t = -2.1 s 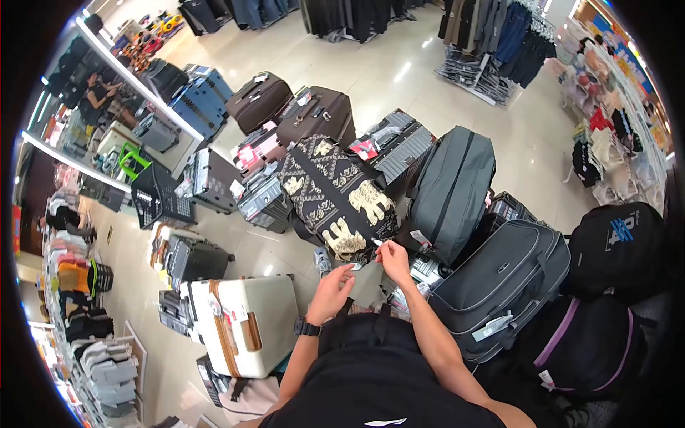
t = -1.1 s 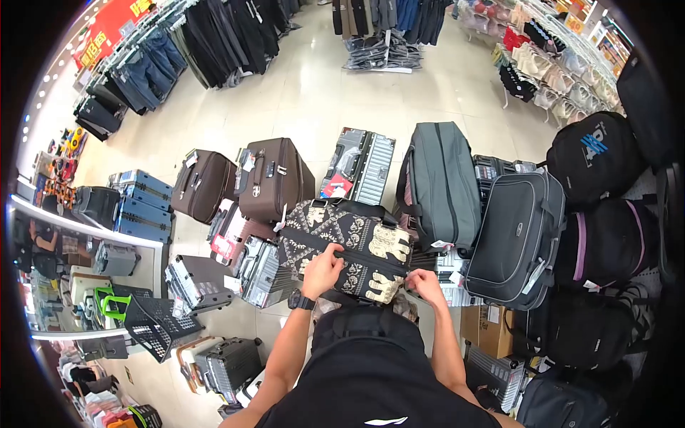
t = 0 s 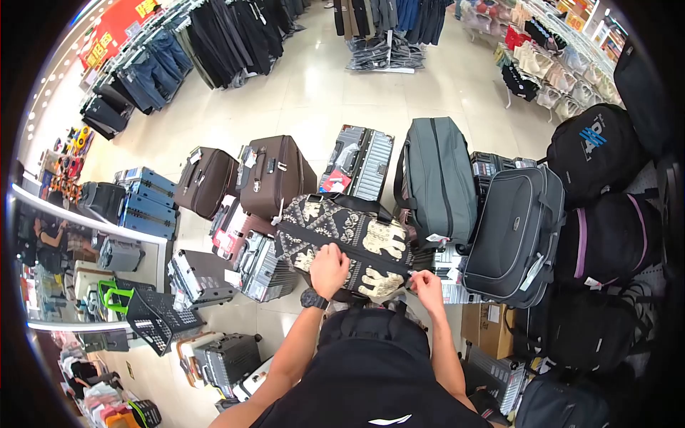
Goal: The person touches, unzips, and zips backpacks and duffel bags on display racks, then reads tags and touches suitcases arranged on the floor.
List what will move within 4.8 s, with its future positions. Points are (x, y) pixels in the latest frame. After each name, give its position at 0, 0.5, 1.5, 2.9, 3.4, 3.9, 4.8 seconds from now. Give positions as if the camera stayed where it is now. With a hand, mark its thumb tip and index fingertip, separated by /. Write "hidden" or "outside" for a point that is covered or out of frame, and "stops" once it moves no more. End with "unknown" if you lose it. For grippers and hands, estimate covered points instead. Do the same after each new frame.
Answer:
left hand: (344, 255)/(336, 256) (333, 280)/(332, 270) (325, 285)/(326, 279) (360, 266)/(348, 269) (382, 277)/(369, 275) (379, 267)/(365, 266) (475, 347)/(461, 348)
right hand: (413, 272)/(411, 281) (358, 253)/(364, 260) (296, 230)/(302, 233) (430, 306)/(428, 306) (357, 374)/(354, 375) (370, 367)/(369, 367) (391, 397)/(386, 395)

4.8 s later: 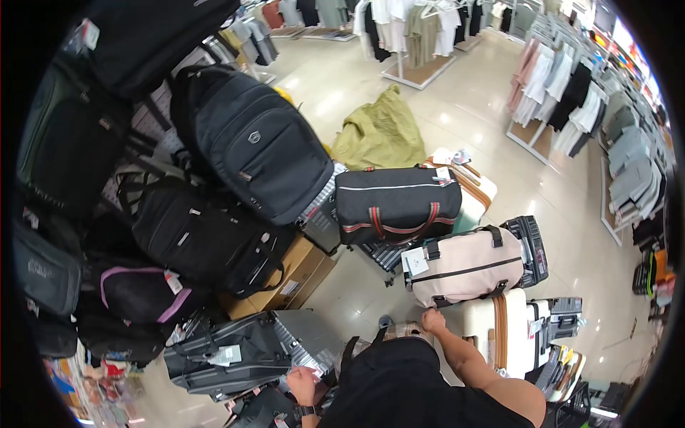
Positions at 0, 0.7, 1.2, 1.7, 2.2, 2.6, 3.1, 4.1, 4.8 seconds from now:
left hand: (304, 370)/(316, 376) (314, 284)/(316, 284) (367, 243)/(364, 245) (433, 298)/(459, 271) (420, 300)/(453, 268) (416, 290)/(455, 264) (470, 367)/(473, 356) (476, 388)/(477, 380) (483, 415)/(480, 408)
right hand: (421, 318)/(425, 318) (413, 327)/(412, 327) (393, 359)/(387, 359) (388, 376)/(385, 376) (400, 403)/(397, 401) (410, 423)/(408, 420) outside outside outside

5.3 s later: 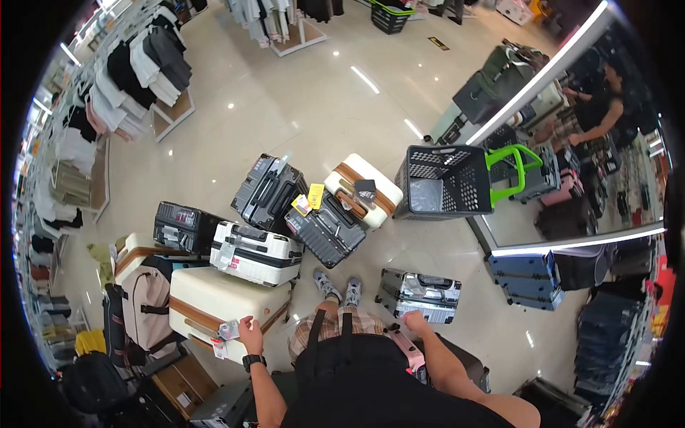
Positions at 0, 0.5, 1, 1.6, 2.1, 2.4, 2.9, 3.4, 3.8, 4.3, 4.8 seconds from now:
left hand: (256, 320)/(251, 316) (273, 316)/(249, 300) (284, 285)/(271, 268) (327, 240)/(316, 222) (330, 245)/(317, 224) (337, 247)/(324, 230) (339, 249)/(328, 233) (326, 256)/(320, 238) (315, 264)/(305, 244) (254, 243)/(232, 254) (258, 240)/(235, 256)
right hand: (407, 318)/(404, 323) (419, 313)/(414, 314) (373, 248)/(373, 250) (333, 221)/(335, 212) (321, 222)/(326, 220) (318, 228)/(320, 225) (317, 232)/(322, 229) (317, 236)/(326, 232) (313, 236)/(323, 231) (321, 241)/(333, 235) (323, 236)/(331, 233)

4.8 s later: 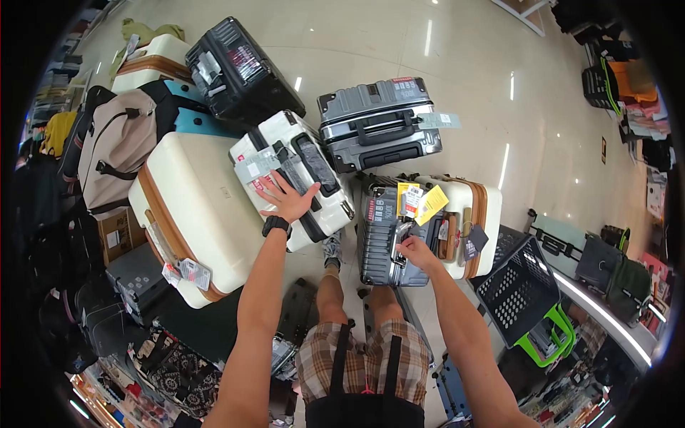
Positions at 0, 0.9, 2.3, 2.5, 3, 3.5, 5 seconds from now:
dark gray ribbed suitcase with yellow tags: (398, 233) (391, 228) (396, 216) (403, 217) (407, 212) (390, 231) (178, 265)
left hand: (320, 185)/(271, 173) (319, 194)/(270, 181) (316, 195)/(272, 194) (304, 205)/(270, 191) (324, 198)/(270, 180) (313, 217)/(270, 188) (202, 262)/(183, 247)
right hand: (393, 246)/(402, 247) (404, 237)/(417, 237) (355, 243)/(404, 235) (356, 245)/(403, 238) (348, 242)/(394, 225) (346, 242)/(395, 221) (220, 301)/(194, 251)

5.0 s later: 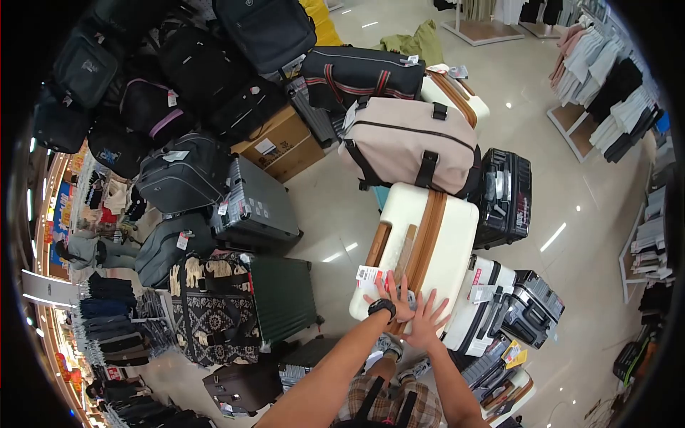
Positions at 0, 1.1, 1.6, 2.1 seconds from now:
left hand: (420, 307)/(403, 276) (415, 292)/(404, 277) (417, 297)/(405, 284) (417, 298)/(406, 276)
right hand: (398, 338)/(422, 295) (399, 340)/(411, 305) (391, 340)/(407, 301) (397, 334)/(422, 296)

